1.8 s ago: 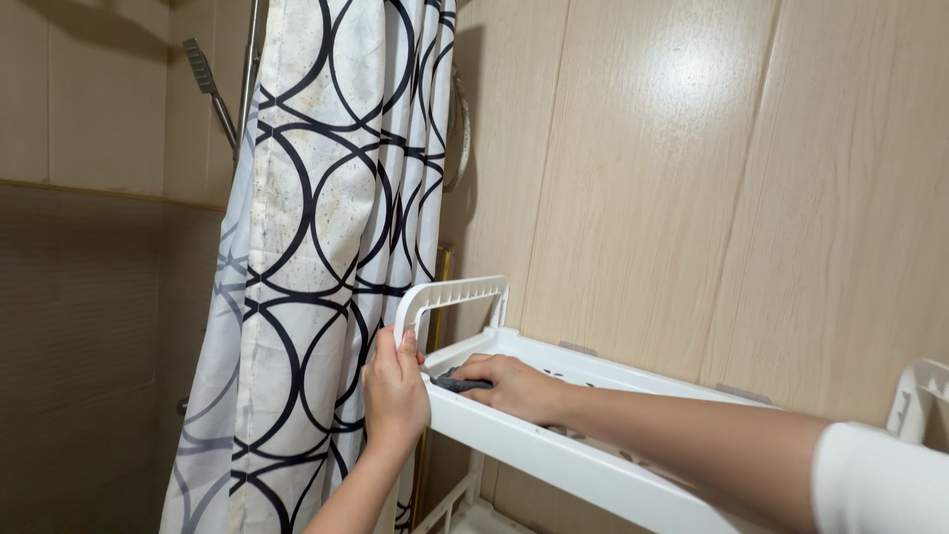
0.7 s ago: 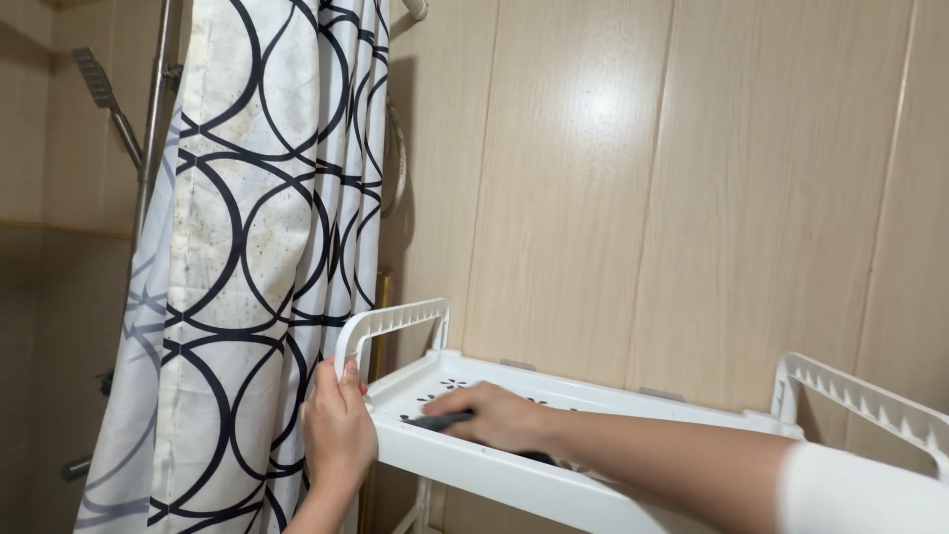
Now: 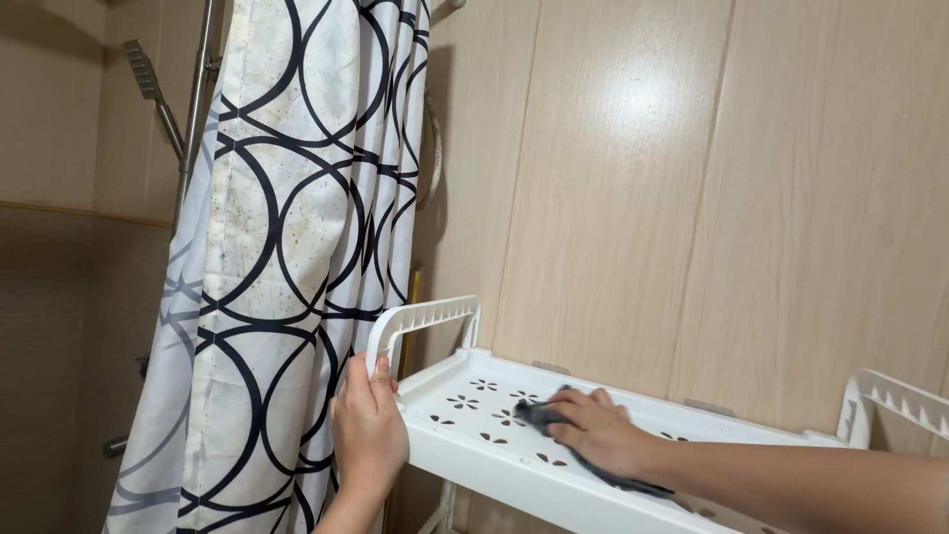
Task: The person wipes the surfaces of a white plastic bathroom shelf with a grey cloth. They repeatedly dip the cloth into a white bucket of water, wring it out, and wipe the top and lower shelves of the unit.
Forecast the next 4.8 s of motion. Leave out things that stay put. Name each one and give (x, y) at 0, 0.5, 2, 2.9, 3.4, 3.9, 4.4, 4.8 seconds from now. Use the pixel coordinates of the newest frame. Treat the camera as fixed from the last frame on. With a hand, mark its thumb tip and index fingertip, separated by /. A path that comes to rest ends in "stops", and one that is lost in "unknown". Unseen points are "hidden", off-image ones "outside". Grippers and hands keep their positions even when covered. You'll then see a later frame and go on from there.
dark grey cleaning cloth: (552, 423) (470, 385) outside (477, 450) (579, 502) (552, 401) (468, 379) (615, 418)
left hand: (380, 361)/(384, 365) (381, 363)/(387, 367) (370, 362)/(370, 361) (369, 368)/(377, 370) (360, 380)/(363, 367) (363, 388)/(368, 371) (371, 386)/(380, 370) (366, 384)/(373, 364)
right hand: (551, 429)/(545, 423) (464, 381)/(462, 373) (906, 513)/(921, 484) (378, 419)/(402, 412) (572, 508)/(599, 498) (541, 343)/(544, 354) (478, 395)/(478, 377) (625, 432)/(612, 412)

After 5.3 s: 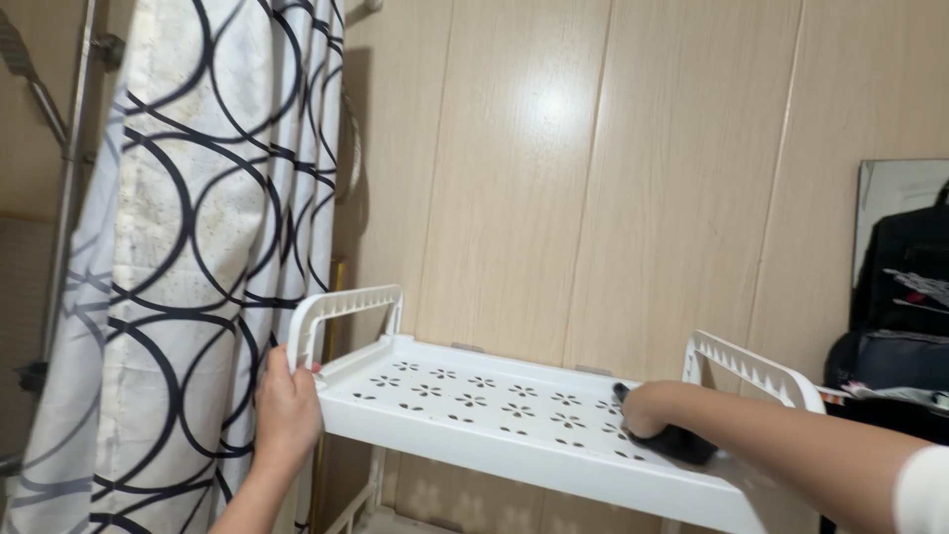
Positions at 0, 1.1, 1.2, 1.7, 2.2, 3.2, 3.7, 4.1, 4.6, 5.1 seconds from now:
dark grey cleaning cloth: (667, 436) (417, 385) (414, 385) (387, 401) (556, 432) (637, 371) (772, 335) (766, 428) (764, 424) (698, 375)
left hand: (300, 364)/(304, 351) (308, 369)/(315, 353) (308, 369)/(314, 353) (302, 357)/(307, 345) (306, 372)/(285, 352) (632, 314)/(622, 309) (783, 284)/(716, 266) (759, 370)/(709, 358) (739, 378)/(672, 333) (782, 383)/(740, 349)
right hand: (631, 432)/(649, 428) (393, 356)/(406, 359) (391, 354)/(405, 356) (350, 391)/(348, 408) (547, 432)/(539, 434) (668, 288)/(631, 294) (809, 259)/(759, 260) (787, 357)/(750, 333) (793, 371)/(753, 376) (721, 333)/(691, 341)

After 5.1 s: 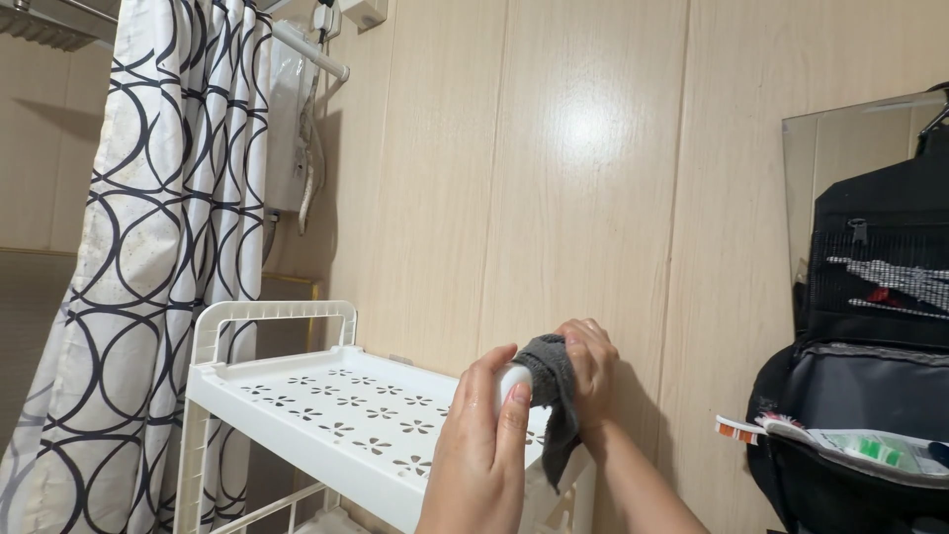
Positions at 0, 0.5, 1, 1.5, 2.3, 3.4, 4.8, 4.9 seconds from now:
dark grey cleaning cloth: (552, 389) (588, 381) (563, 475) (559, 486) (544, 481) outside outside outside
left hand: (516, 380)/(511, 345) (520, 418)/(490, 360) (528, 508)/(466, 419) (526, 520)/(470, 422) (526, 514)/(473, 435) outside outside outside
right hand: (573, 338)/(559, 349) (631, 354)/(629, 356) (580, 422)/(573, 429) (527, 478)/(532, 449) (515, 492)/(527, 459) outside outside outside

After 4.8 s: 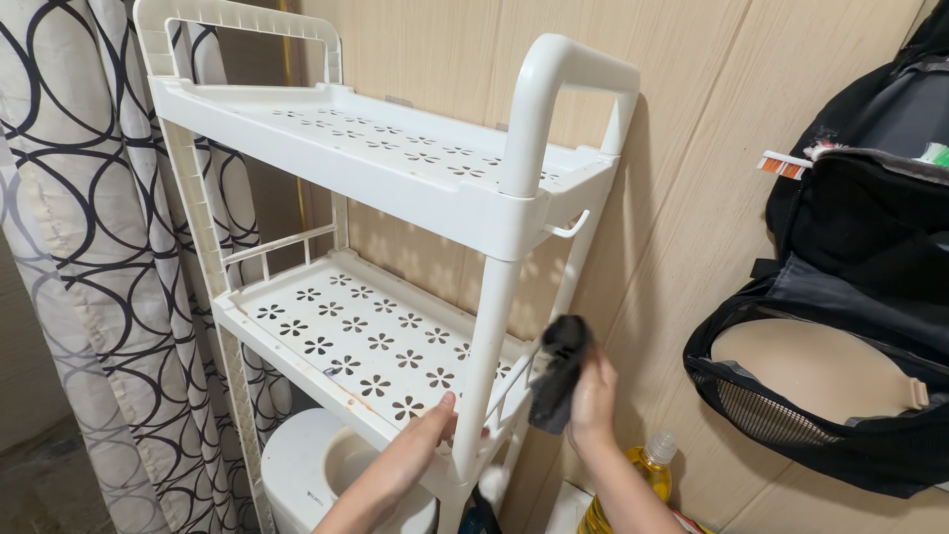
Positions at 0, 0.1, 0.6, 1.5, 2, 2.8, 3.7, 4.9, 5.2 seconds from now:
dark grey cleaning cloth: (558, 371) (574, 389) (506, 429) (538, 370) (537, 379) (380, 417) (264, 343) (383, 440) (322, 396)
left hand: (447, 399)/(476, 433) (442, 394)/(465, 405) (471, 427)/(492, 410) (467, 362)/(501, 383) (502, 383)/(522, 394) (296, 378)/(309, 366) (255, 347)/(270, 346) (261, 337)/(276, 349) (272, 328)/(273, 344)
right hand: (586, 349)/(569, 342) (603, 363)/(587, 359) (502, 437)/(509, 410) (546, 377)/(553, 364) (530, 395)/(525, 381) (400, 448)/(398, 410) (286, 373)/(275, 328) (392, 450)/(405, 410) (327, 400)/(345, 378)

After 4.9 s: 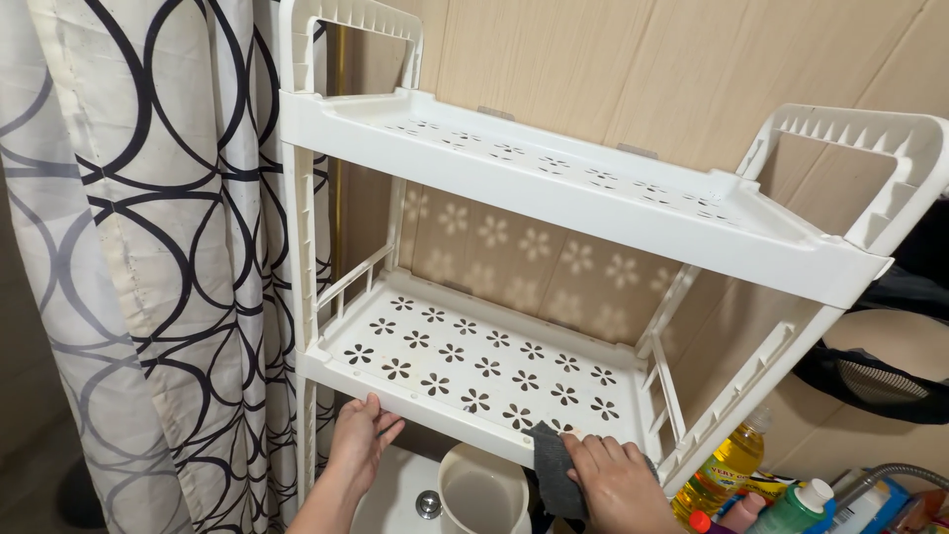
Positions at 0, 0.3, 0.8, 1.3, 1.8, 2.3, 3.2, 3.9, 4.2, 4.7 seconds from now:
dark grey cleaning cloth: (555, 467) (480, 437) (552, 465) (526, 458) (472, 437) (454, 426) (510, 443) (357, 376) (328, 359) (370, 384)
left hand: (371, 384)/(385, 393) (391, 372)/(377, 388) (392, 369)/(379, 388) (394, 372)/(400, 387) (393, 372)/(399, 390) (393, 370)/(402, 389) (396, 372)/(405, 387) (334, 379)/(323, 370) (324, 368)/(314, 360) (337, 351)/(295, 357)
right hand: (569, 475)/(569, 433) (489, 440)/(498, 413) (566, 472)/(567, 441) (540, 459)/(536, 434) (483, 454)/(490, 418) (465, 446)/(482, 418) (529, 466)/(524, 419) (361, 392)/(378, 370) (314, 367)/(348, 351) (377, 385)/(375, 366)

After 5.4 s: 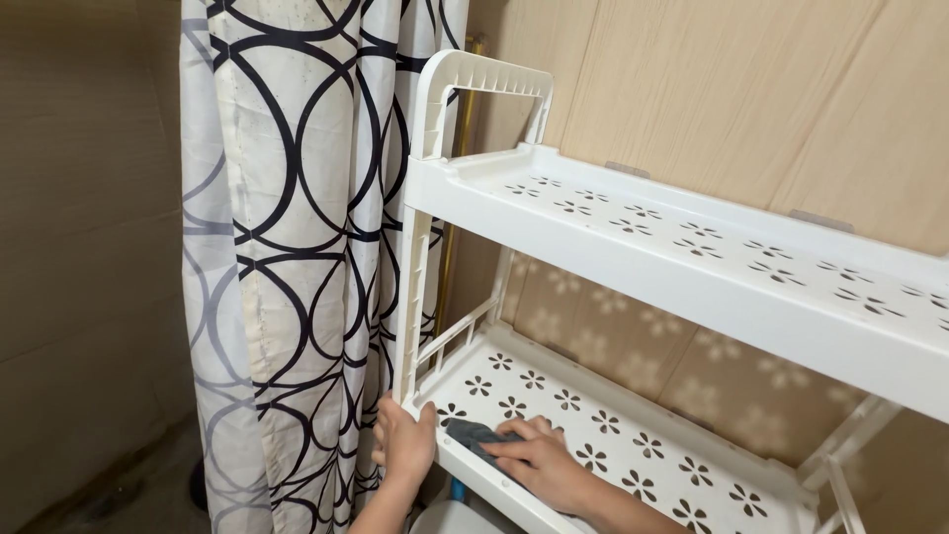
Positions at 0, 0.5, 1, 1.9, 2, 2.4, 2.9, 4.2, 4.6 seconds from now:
dark grey cleaning cloth: (474, 438) (484, 387) (459, 419) (460, 391) (460, 397) (452, 418) (505, 353) (599, 403) (515, 360)
left hand: (434, 399)/(387, 385) (434, 409)/(392, 392) (433, 408)/(392, 391) (433, 409)/(390, 391) (433, 408)/(390, 392) (431, 411)/(392, 394) (431, 413)/(391, 398) (430, 412)/(386, 397) (428, 415)/(379, 402)
right hand: (501, 466)/(484, 454) (495, 410)/(484, 391) (475, 437)/(469, 419) (465, 403)/(466, 390) (471, 417)/(471, 403) (458, 442)/(457, 425) (506, 361)/(514, 354) (610, 419)/(609, 406) (517, 378)/(516, 365)

